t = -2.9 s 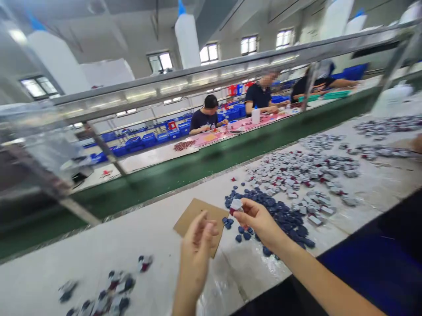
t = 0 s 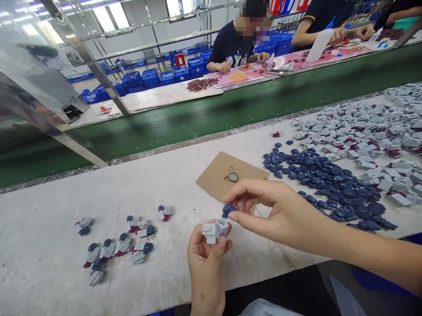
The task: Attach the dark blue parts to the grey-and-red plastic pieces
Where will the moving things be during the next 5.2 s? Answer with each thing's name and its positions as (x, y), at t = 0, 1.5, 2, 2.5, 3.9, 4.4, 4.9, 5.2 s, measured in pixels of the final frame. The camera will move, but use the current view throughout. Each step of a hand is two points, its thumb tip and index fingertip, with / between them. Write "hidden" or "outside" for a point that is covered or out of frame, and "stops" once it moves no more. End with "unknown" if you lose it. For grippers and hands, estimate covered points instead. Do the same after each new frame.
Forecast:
grey-and-red plastic piece: hidden hidden (400, 173) (351, 192) hidden hidden (219, 218) (218, 218)
small dark blue part: hidden hidden hidden hidden (337, 193) (274, 168) (253, 170) (244, 171)
right hand: (231, 215)/(223, 208) (402, 173)/(395, 165) (394, 177)/(390, 172) (368, 189)/(362, 187) (340, 193)/(330, 188) (271, 176)/(263, 164) (254, 176)/(253, 179) (243, 173)/(237, 173)

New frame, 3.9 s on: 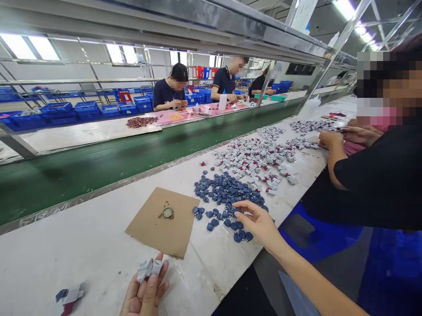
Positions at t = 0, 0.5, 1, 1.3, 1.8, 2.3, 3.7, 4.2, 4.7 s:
small dark blue part: (236, 211) (187, 204) (177, 207) (172, 209) (165, 211) (167, 212) (144, 267) hidden hidden
right hand: (237, 211)/(233, 207) (182, 213)/(181, 201) (175, 214)/(177, 217) (170, 211)/(168, 211) (170, 211)/(163, 208) (170, 212)/(166, 211) (149, 271)/(136, 282) (268, 187)/(270, 181) (245, 208)/(245, 191)

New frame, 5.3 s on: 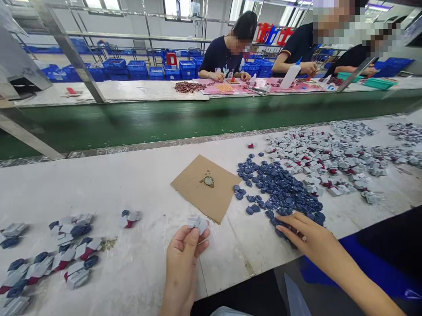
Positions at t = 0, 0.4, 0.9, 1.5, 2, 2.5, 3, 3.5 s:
grey-and-red plastic piece: (198, 225) (189, 224) (191, 225) (191, 225) (191, 229) (193, 235) (193, 236) (196, 234)
small dark blue part: (277, 221) (270, 199) (213, 177) (210, 178) (203, 199) (196, 222) (195, 226) (203, 226)
left hand: (202, 226)/(201, 227) (191, 226)/(192, 222) (191, 227)/(192, 225) (189, 226)/(193, 224) (190, 232)/(191, 228) (193, 235)/(192, 232) (191, 236)/(189, 231) (196, 236)/(197, 232)
right hand: (282, 226)/(276, 217) (270, 204)/(265, 196) (213, 179)/(210, 175) (210, 180)/(207, 178) (203, 198)/(197, 193) (199, 222)/(198, 223) (204, 230)/(200, 238) (211, 214)/(196, 209)

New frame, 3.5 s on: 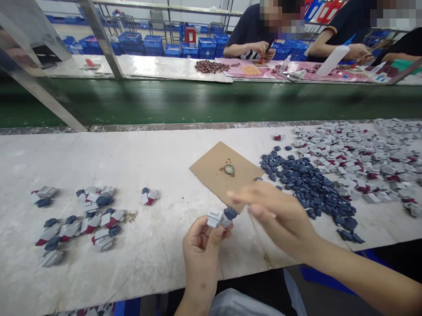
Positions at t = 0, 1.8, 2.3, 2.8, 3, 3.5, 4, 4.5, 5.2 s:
grey-and-red plastic piece: (218, 219) (126, 220) stops
grey-and-red plastic piece: hidden (357, 193) (221, 217) (218, 218) (222, 220) (191, 219) (192, 217) (200, 224) (211, 228)
small dark blue part: hidden hidden hidden (313, 240) (305, 231) (255, 187) (229, 165) (226, 191) (222, 216)
left hand: (224, 222)/(223, 218) (221, 227)/(219, 218) (222, 216)/(217, 203) (209, 216)/(210, 209) (215, 223)/(218, 224) (190, 221)/(197, 222) (190, 219)/(199, 221) (207, 227)/(206, 222) (221, 228)/(217, 225)
right hand: (248, 202)/(230, 194) (344, 205)/(359, 187) (297, 214)/(296, 197) (319, 247)/(309, 233) (318, 239)/(307, 228) (252, 190)/(247, 183) (232, 167)/(225, 165) (231, 192)/(224, 186) (232, 221)/(222, 216)

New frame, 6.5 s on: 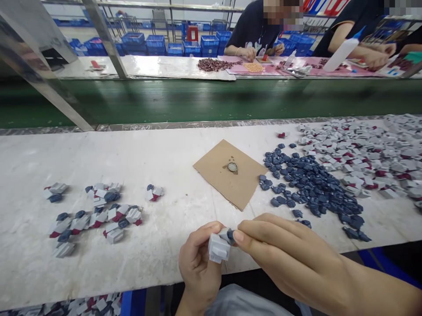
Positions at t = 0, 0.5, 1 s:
grey-and-red plastic piece: (220, 247) (228, 255) (224, 227)
small dark blue part: (231, 235) (239, 243) (234, 221)
left hand: (223, 239)/(218, 230) (224, 249)/(225, 236) (230, 232)/(231, 230)
right hand: (257, 257)/(234, 250) (263, 255)/(239, 255) (245, 224)/(241, 230)

